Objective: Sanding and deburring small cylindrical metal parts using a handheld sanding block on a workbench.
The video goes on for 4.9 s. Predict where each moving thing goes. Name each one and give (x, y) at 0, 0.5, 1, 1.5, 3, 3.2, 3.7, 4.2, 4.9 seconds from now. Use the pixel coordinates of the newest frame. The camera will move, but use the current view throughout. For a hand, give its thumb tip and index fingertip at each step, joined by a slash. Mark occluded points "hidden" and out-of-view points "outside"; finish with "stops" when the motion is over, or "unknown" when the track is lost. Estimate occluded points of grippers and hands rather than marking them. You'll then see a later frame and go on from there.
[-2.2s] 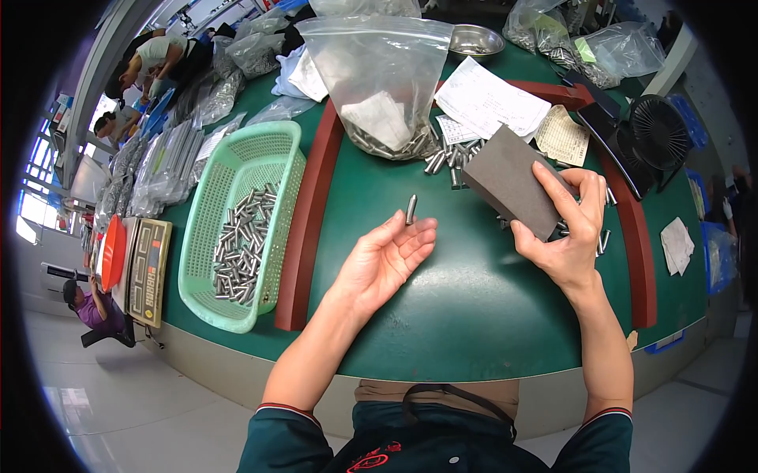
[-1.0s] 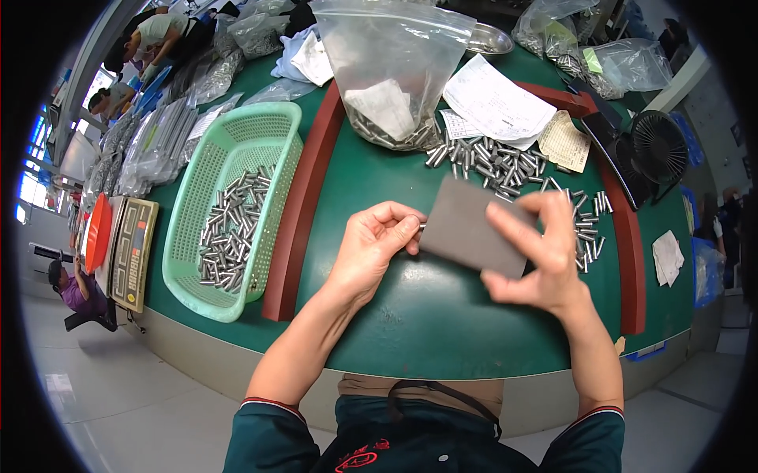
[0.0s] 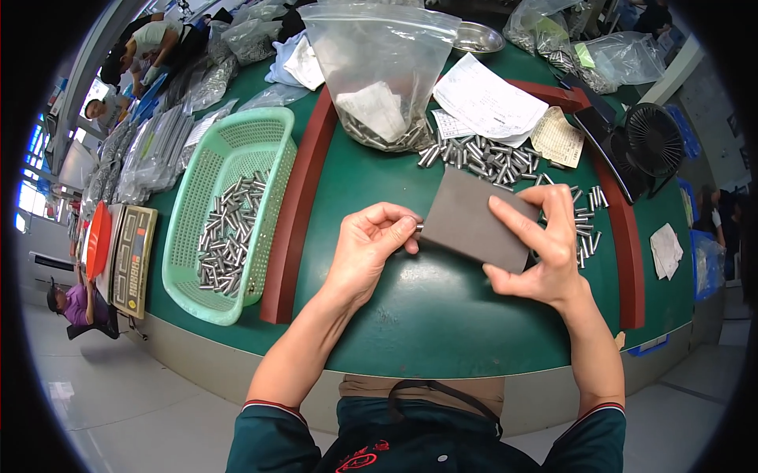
dark gray sanding block: (478, 221) (468, 244) (521, 179) (525, 178) (522, 175) (527, 178) (638, 154) (647, 144) (641, 145)
small cylindrical metal pin: (419, 227) (413, 216) (407, 205) (402, 204) (380, 186) hidden hidden hidden hidden
left hand: (409, 220)/(415, 222) (412, 222)/(417, 225) (388, 210)/(395, 205) (383, 211)/(391, 202) (346, 191)/(367, 181) (277, 175)/(304, 149) (390, 199)/(414, 192) (468, 259)/(475, 245) (538, 254)/(549, 240)
right hand: (487, 276)/(484, 212) (486, 281)/(479, 220) (521, 221)/(541, 165) (523, 219)/(545, 165) (526, 217)/(543, 162) (534, 219)/(548, 164) (631, 176)/(644, 154) (662, 165)/(646, 146) (653, 161)/(637, 142)

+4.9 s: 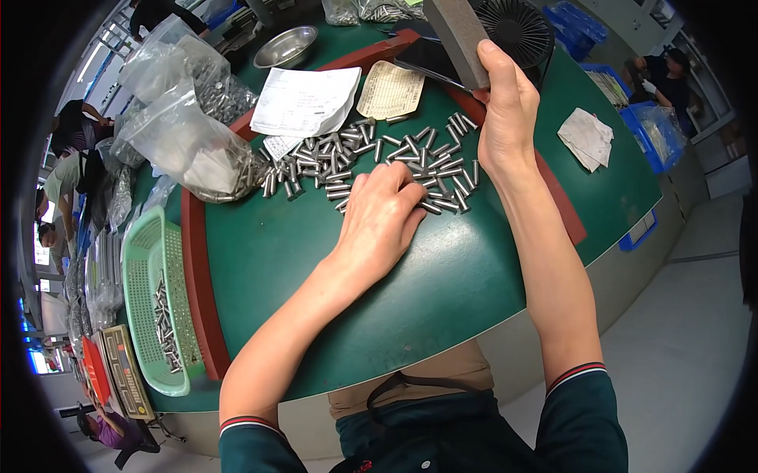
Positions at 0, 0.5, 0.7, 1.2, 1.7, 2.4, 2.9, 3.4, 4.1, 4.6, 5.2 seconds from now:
dark gray sanding block: (459, 38) (445, 49) (383, 104) (366, 129) (388, 118) (384, 122) (368, 117) (370, 122) stops
small cylindrical metal pin: hidden (353, 226) (267, 229) (261, 237) (273, 227) (274, 228) (267, 233) (268, 236) (269, 241) stops
left hand: (415, 216)/(417, 197) (333, 238)/(332, 229) (259, 239)/(268, 230) (248, 245)/(262, 236) (262, 241)/(274, 229) (263, 239)/(278, 230) (256, 244)/(271, 233) unknown
right hand: (476, 44)/(462, 39) (466, 62)/(452, 54) (409, 127)/(398, 89) (388, 164)/(377, 111) (418, 152)/(397, 105) (410, 151)/(392, 106) (387, 147)/(381, 102) (386, 153)/(382, 103) stops

